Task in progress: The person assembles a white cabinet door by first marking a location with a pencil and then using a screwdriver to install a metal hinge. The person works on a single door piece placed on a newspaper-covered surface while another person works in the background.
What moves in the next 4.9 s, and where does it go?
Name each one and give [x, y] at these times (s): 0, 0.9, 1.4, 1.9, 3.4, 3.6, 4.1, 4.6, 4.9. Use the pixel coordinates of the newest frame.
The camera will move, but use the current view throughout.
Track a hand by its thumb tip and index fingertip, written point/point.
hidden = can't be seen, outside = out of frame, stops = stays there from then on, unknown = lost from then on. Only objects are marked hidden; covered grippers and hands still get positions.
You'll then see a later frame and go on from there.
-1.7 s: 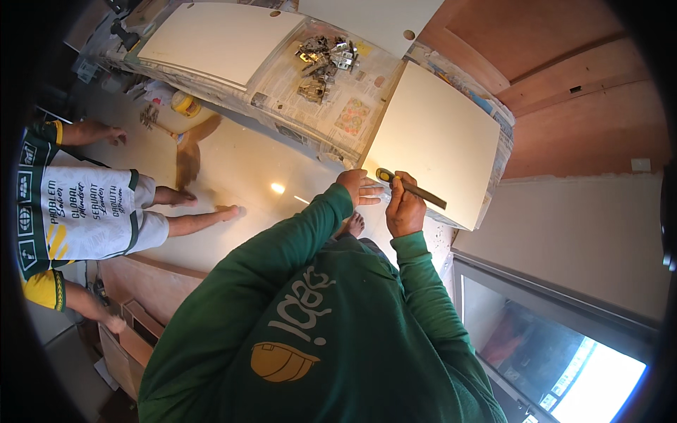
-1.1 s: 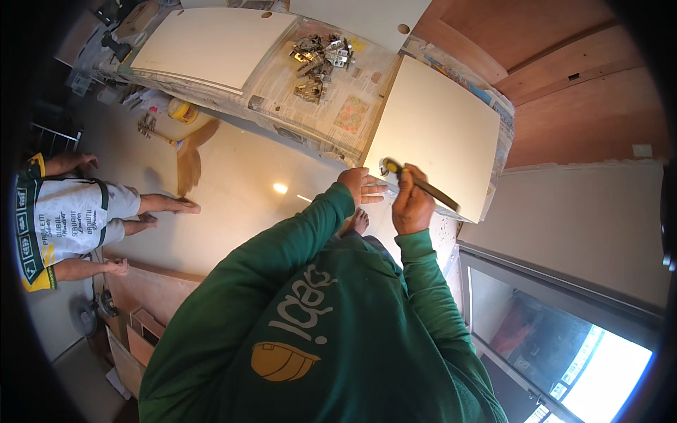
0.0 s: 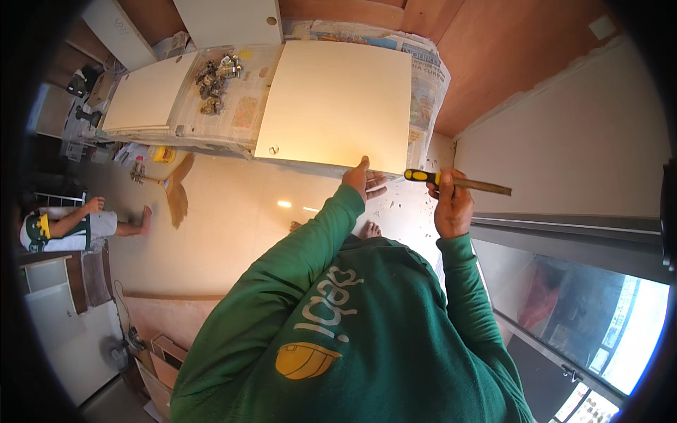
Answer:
metal file with black and yellow handle: [457, 182] [415, 157] [422, 155] [433, 152] [422, 149] [424, 151] [428, 145] [413, 153] [418, 153]
right hand: [448, 176]/[441, 173] [401, 158]/[401, 155] [408, 159]/[407, 153] [410, 154]/[407, 147] [405, 154]/[402, 152] [406, 153]/[401, 148] [410, 144]/[405, 141] [397, 160]/[391, 157] [403, 157]/[397, 149]

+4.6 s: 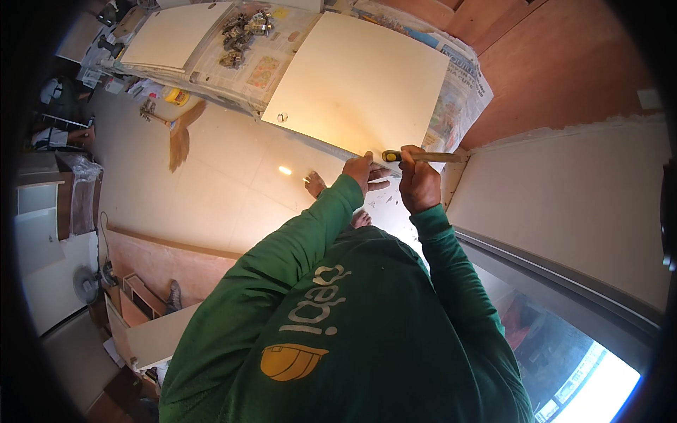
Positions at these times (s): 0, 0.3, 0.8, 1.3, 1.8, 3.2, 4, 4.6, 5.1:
metal file with black and yellow handle: [422, 157] [428, 158] [440, 149] [426, 159] [439, 155] [425, 156] [429, 154] [435, 154] [423, 149]
right hand: [404, 159]/[398, 155] [411, 158]/[407, 148] [423, 148]/[416, 144] [404, 158]/[405, 155] [417, 149]/[414, 144] [411, 153]/[407, 152] [413, 157]/[410, 153] [418, 151]/[415, 148] [407, 157]/[407, 153]

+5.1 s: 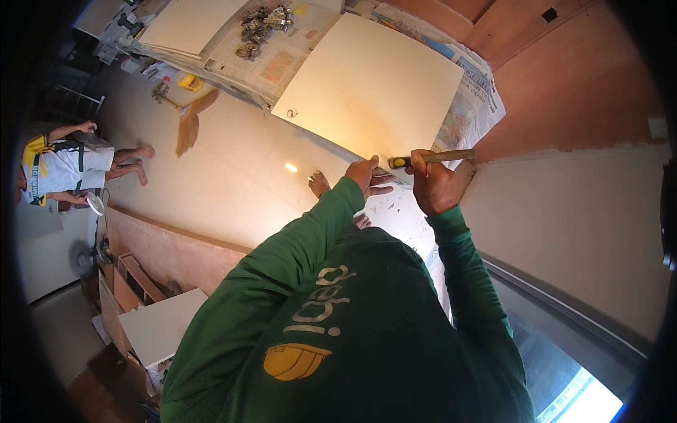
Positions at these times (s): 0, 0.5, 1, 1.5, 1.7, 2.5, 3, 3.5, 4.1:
metal file with black and yellow handle: [432, 158] [432, 159] [440, 164] [438, 166] [447, 165] [456, 182] [431, 187] [448, 183] [451, 170]
left hand: [376, 153]/[382, 161] [376, 155]/[386, 164] [377, 157]/[384, 165] [378, 157]/[387, 163] [378, 158]/[385, 164] [390, 170]/[396, 170] [382, 164]/[390, 174] [386, 168]/[392, 171] [386, 161]/[391, 164]
right hand: [415, 163]/[414, 159] [412, 164]/[409, 157] [417, 158]/[414, 155] [422, 164]/[420, 161] [430, 159]/[427, 153] [452, 188]/[452, 181] [437, 200]/[426, 176] [438, 186]/[426, 171] [447, 172]/[419, 163]

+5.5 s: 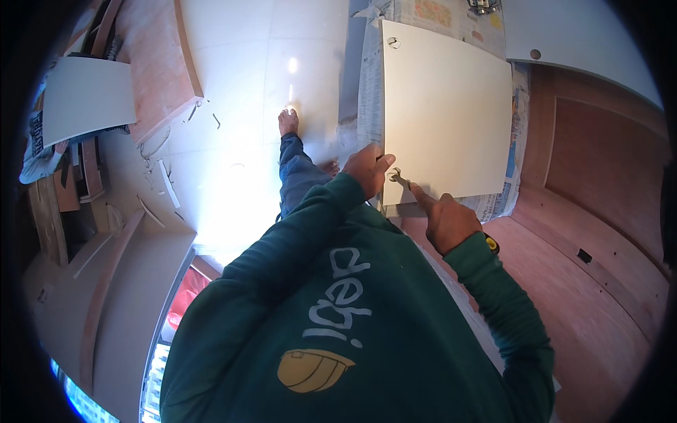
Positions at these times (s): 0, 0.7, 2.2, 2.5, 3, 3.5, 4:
metal file with black and yellow handle: [443, 211] [447, 214] [456, 196] [459, 191] [453, 199] [446, 215] [444, 222]
right hand: [436, 218]/[419, 189] [436, 216]/[421, 188] [439, 195]/[425, 179] [439, 192]/[428, 179] [436, 202]/[424, 183] [429, 213]/[420, 194] [420, 221]/[420, 195]

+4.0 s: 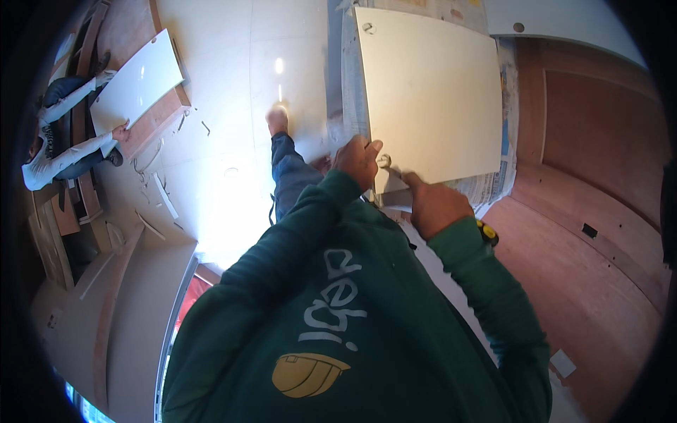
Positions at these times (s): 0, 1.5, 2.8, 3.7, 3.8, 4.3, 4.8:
metal file with black and yellow handle: [439, 202] [398, 213] [386, 215] [385, 218] [381, 223] [373, 219] [387, 216]
left hand: [378, 144]/[365, 151] [380, 156]/[370, 169] [381, 153]/[366, 167] [373, 152]/[367, 165] [372, 150]/[366, 163] [371, 150]/[363, 162] [377, 153]/[368, 164]
right hand: [414, 204]/[411, 176] [397, 211]/[398, 191] [384, 215]/[393, 190] [383, 208]/[386, 187] [383, 206]/[388, 184] [373, 203]/[374, 193] [382, 209]/[386, 195]

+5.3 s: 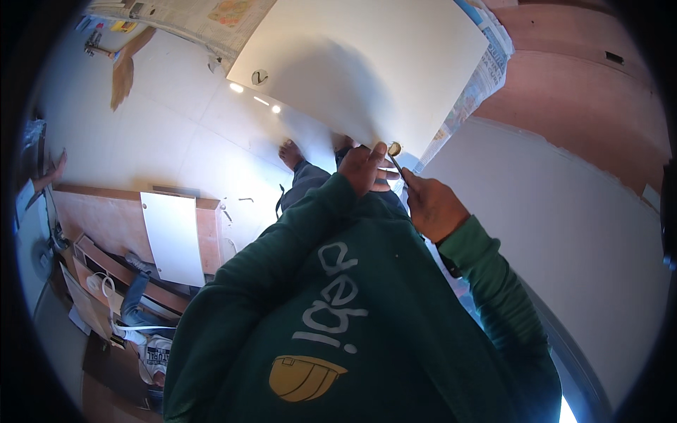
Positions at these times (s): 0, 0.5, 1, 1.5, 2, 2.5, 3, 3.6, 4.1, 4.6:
metal file with black and yellow handle: [420, 202] [427, 198] [434, 191] [439, 189] [433, 192] [453, 177] [452, 177] [455, 180] [466, 160] [460, 155]
left hand: [383, 142]/[388, 154] [383, 143]/[387, 153] [383, 142]/[388, 150] [382, 139]/[389, 146] [385, 141]/[391, 148] [385, 141]/[391, 150] [383, 141]/[391, 148] [384, 139]/[391, 146] [384, 137]/[389, 145] [401, 157]/[383, 148]
right hand: [411, 189]/[403, 168] [423, 194]/[416, 166] [434, 197]/[423, 164] [439, 198]/[424, 165] [428, 199]/[418, 166] [452, 186]/[427, 153] [446, 182]/[422, 151] [449, 184]/[425, 156] [461, 166]/[430, 141] [450, 162]/[419, 147]

